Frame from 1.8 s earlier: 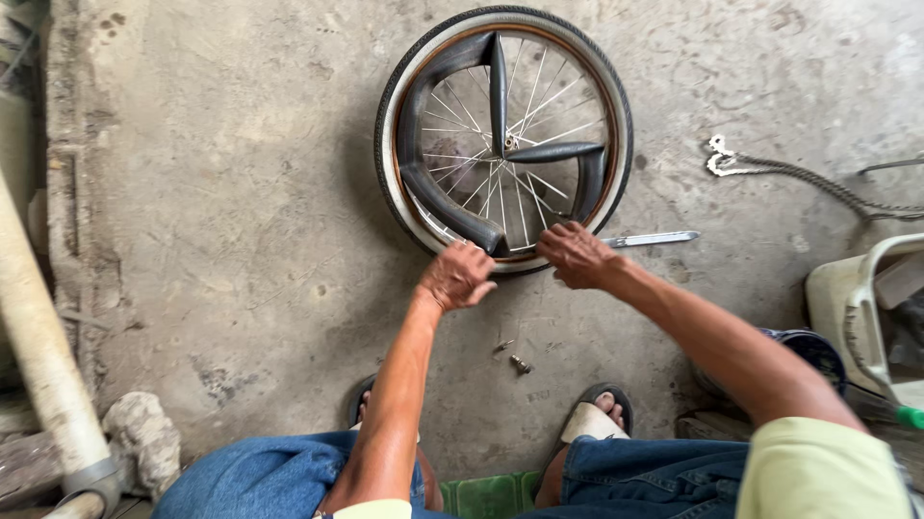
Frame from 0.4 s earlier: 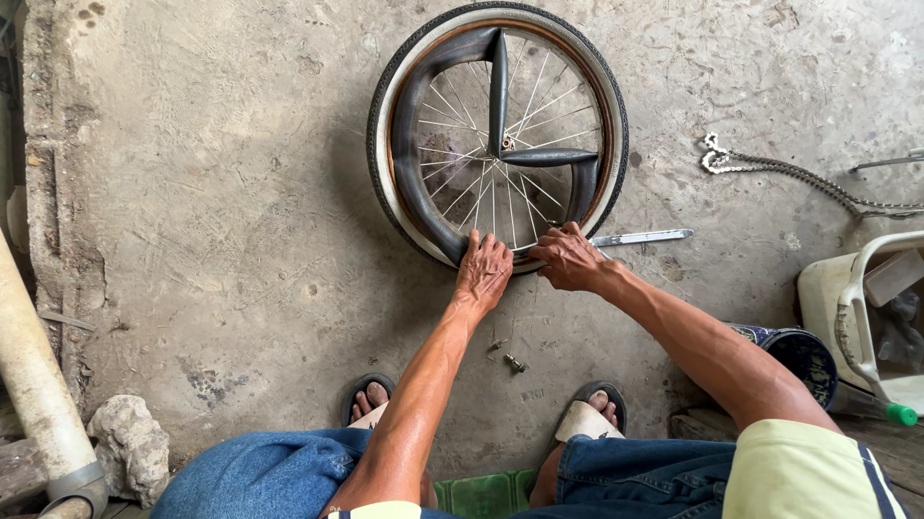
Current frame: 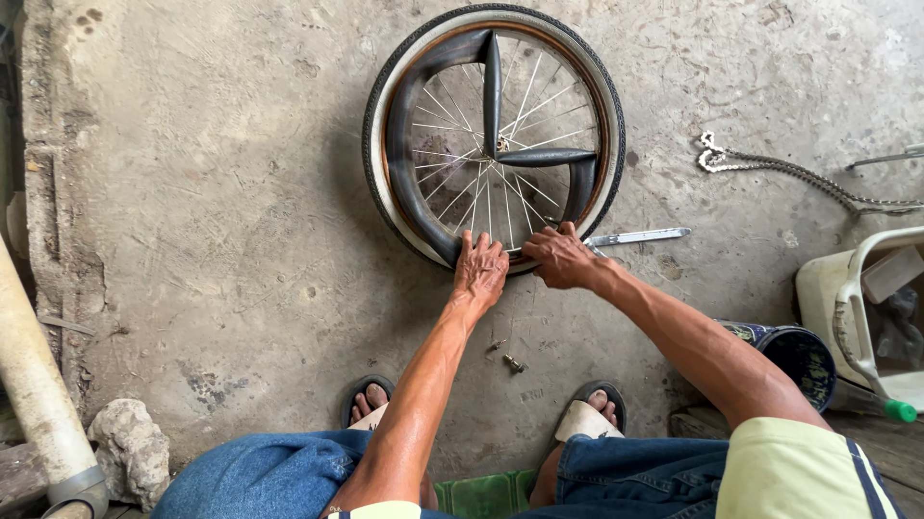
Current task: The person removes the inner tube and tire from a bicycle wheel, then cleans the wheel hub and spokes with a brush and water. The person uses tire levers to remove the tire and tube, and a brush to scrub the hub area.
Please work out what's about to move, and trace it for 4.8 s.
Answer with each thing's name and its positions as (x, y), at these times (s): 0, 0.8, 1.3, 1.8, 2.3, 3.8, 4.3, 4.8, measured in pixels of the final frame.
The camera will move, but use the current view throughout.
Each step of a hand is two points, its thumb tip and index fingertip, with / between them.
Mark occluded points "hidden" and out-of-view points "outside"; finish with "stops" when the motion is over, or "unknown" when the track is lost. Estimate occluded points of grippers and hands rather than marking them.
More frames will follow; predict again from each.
black rubber inner tube: (491, 146) (494, 146) (510, 132) (511, 129) (508, 125) (857, 88) (813, 76) (810, 81)
whitewall bicycle tire: (494, 140) (497, 140) (515, 128) (515, 127) (511, 127) (500, 144) stops
spoked metal bicycle wheel rim: (498, 143) (501, 143) (515, 133) (515, 130) (511, 131) (495, 141) stops
left hand: (498, 266)/(501, 257) (498, 265)/(499, 252) (485, 248)/(489, 224) (496, 252)/(476, 211) (466, 239)/(474, 222) (491, 267)/(499, 244) (497, 274)/(495, 243) (500, 257)/(497, 224)
right hand: (541, 271)/(533, 260) (531, 238)/(532, 242) (527, 221)/(527, 227) (508, 224)/(515, 226) (533, 195)/(527, 206) outside outside (905, 2)/outside

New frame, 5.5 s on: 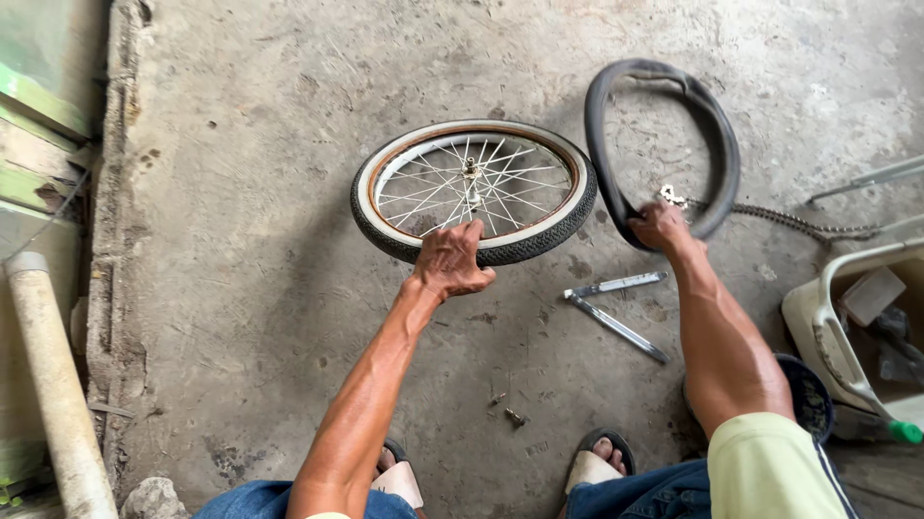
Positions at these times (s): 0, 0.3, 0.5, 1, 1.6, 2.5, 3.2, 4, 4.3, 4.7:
black rubber inner tube: (663, 154) (662, 109) (600, 58) (268, 235) (297, 315) stops
whitewall bicycle tire: (474, 193) (478, 198) (488, 204) (507, 199) (485, 151) (478, 148) (491, 155) (493, 156) (493, 160) (499, 159)
spoked metal bicycle wheel rim: (472, 185) (476, 189) (485, 195) (501, 196) (482, 150) (483, 178) (491, 185) (491, 186) (492, 190) (499, 189)
left hand: (485, 265)/(471, 244) (489, 277)/(479, 245) (507, 289)/(501, 259) (525, 295)/(520, 275) (514, 183)/(495, 161) (466, 144)/(452, 152) (477, 156)/(459, 144) (475, 152)/(456, 147) (477, 150)/(458, 145) (482, 152)/(466, 147)
right hand: (627, 207)/(635, 198) (659, 90)/(657, 101) (608, 25)/(598, 28) (311, 234)/(289, 222) (588, 81)/(579, 121) (492, 143)/(490, 135) (496, 155)/(490, 158) (494, 155)/(492, 159) (493, 158)/(498, 159) (499, 155)/(508, 152)

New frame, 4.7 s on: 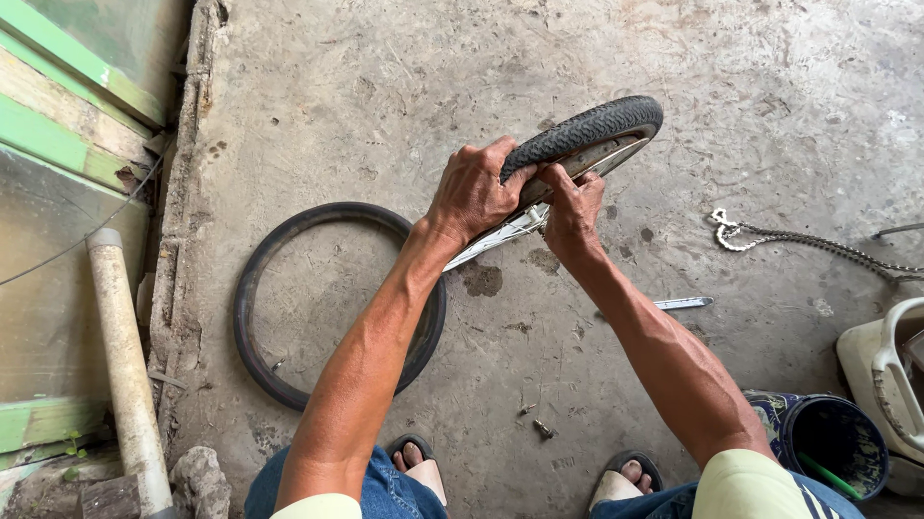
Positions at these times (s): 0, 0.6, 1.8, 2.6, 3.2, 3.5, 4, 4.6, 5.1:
whitewall bicycle tire: (544, 173) (543, 162) (570, 159) (569, 153) (567, 154) (572, 155) (584, 163) stops
spoked metal bicycle wheel rim: (541, 202) (543, 188) (563, 187) (568, 181) (564, 179) (572, 177) (578, 187) stops
left hand: (529, 166)/(513, 160) (516, 170)/(486, 160) (526, 178)/(496, 176) (547, 174)/(522, 186) (534, 172)/(515, 181) (540, 172)/(507, 179) (549, 165)/(523, 173) (542, 163)/(516, 171) (546, 167)/(518, 184)
right hand: (544, 168)/(554, 164) (569, 141)/(586, 149) (615, 131)/(613, 134) (597, 156)/(614, 143) (548, 170)/(549, 171) (553, 165)/(556, 171) (569, 162)/(582, 163) (559, 172)/(561, 173) (629, 134)/(611, 159)

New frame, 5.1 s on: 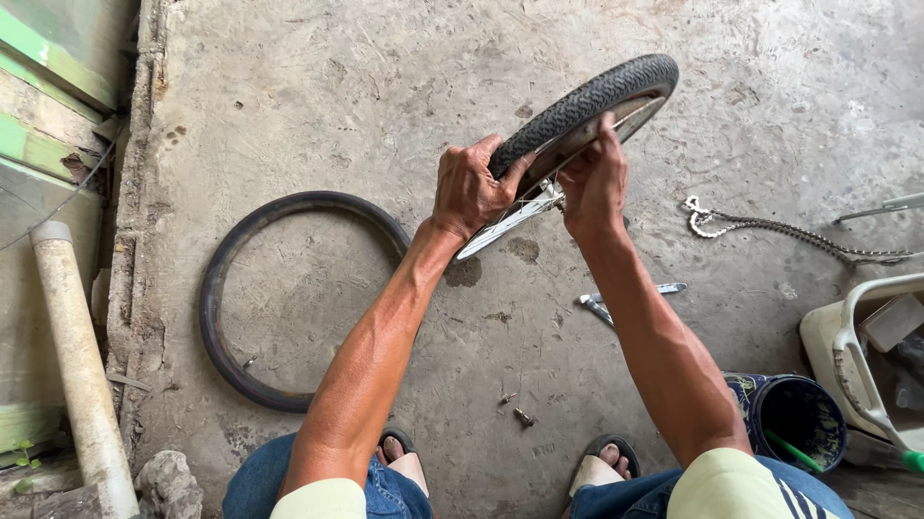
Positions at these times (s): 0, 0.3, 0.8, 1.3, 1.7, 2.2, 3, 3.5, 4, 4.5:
whitewall bicycle tire: (562, 147) (558, 147) (556, 148) (558, 151) (558, 151) (535, 165) (515, 165) (504, 174) stops
spoked metal bicycle wheel rim: (557, 176) (554, 176) (554, 175) (554, 178) (555, 183) (541, 189) (518, 188) (509, 196) stops
left hand: (528, 154)/(499, 172) (526, 155)/(498, 172) (525, 158)/(494, 174) (524, 161)/(495, 173) (526, 166)/(497, 178) (570, 110)/(534, 107) (515, 116)/(474, 113) (543, 133)/(497, 125) (526, 130)/(489, 114) (528, 140)/(498, 110)
right hand: (609, 121)/(591, 147) (632, 129)/(614, 140) (613, 112)/(619, 127) (609, 109)/(617, 124) (605, 113)/(608, 117) (579, 120)/(579, 122) (530, 146)/(533, 157) (510, 163)/(509, 171) (498, 168)/(497, 176) (487, 174)/(488, 183)

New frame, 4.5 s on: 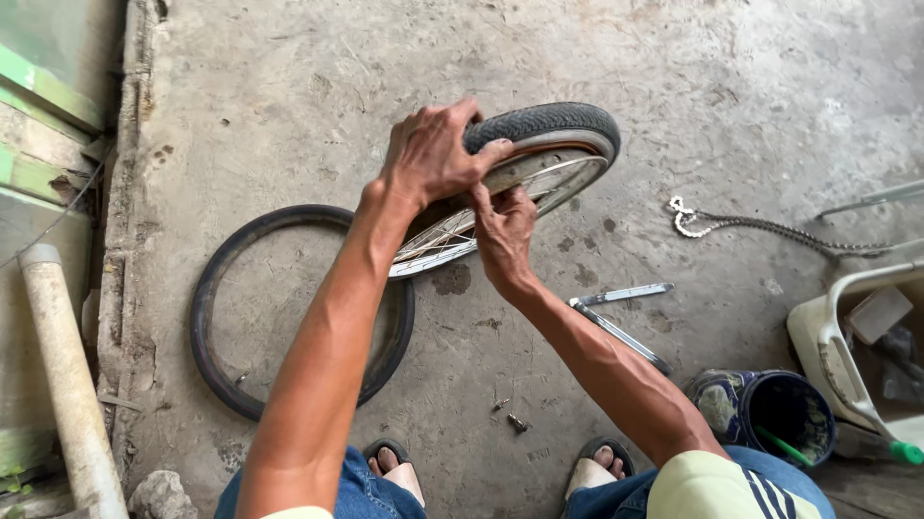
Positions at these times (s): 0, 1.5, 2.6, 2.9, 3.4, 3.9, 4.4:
whitewall bicycle tire: (491, 185) (462, 187) (439, 192) (473, 158) (502, 167) (500, 166) (486, 166)
spoked metal bicycle wheel rim: (491, 206) (468, 207) (448, 213) (477, 182) (503, 187) (500, 190) (489, 199)
left hand: (510, 147)/(481, 119) (481, 146)/(460, 110) (480, 146)/(463, 138) (464, 119)/(450, 108) (483, 138)/(461, 125) (477, 132)/(456, 125) (434, 124)/(411, 118)
right hand: (472, 182)/(474, 191) (488, 169)/(491, 180) (482, 183)/(479, 174) (492, 147)/(484, 132) (476, 163)/(473, 148) (478, 171)/(476, 167) (449, 203)/(453, 194)

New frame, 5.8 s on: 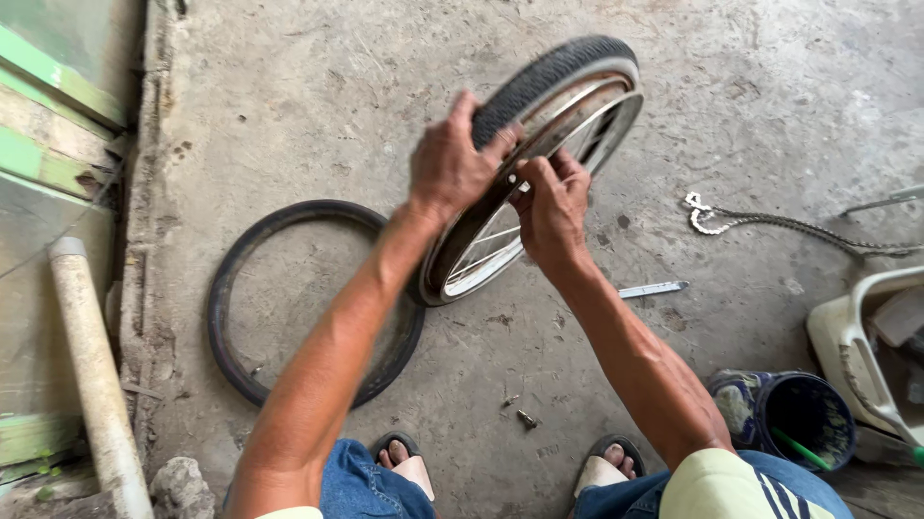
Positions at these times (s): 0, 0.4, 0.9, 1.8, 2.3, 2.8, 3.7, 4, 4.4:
whitewall bicycle tire: (524, 164) (468, 131) (360, 153) (379, 207) (361, 209) stops
spoked metal bicycle wheel rim: (531, 198) (575, 169) (618, 151) (594, 186) (590, 186) (583, 185) (569, 190) (557, 193) (547, 193)
left hand: (504, 126)/(476, 122) (424, 84)/(400, 87) (394, 140)/(359, 120) (427, 293)/(406, 278) (382, 302)/(376, 279) (576, 213)/(572, 208) (531, 207)/(533, 207) (492, 190)/(499, 184) (462, 178)/(467, 168)
right hand: (525, 160)/(518, 146) (693, 75)/(655, 40) (667, 83)/(634, 89) (638, 113)/(611, 123) (634, 107)/(608, 120) (639, 105)/(600, 119) (617, 128)/(605, 144) (626, 126)/(627, 137) (608, 165)/(617, 130)

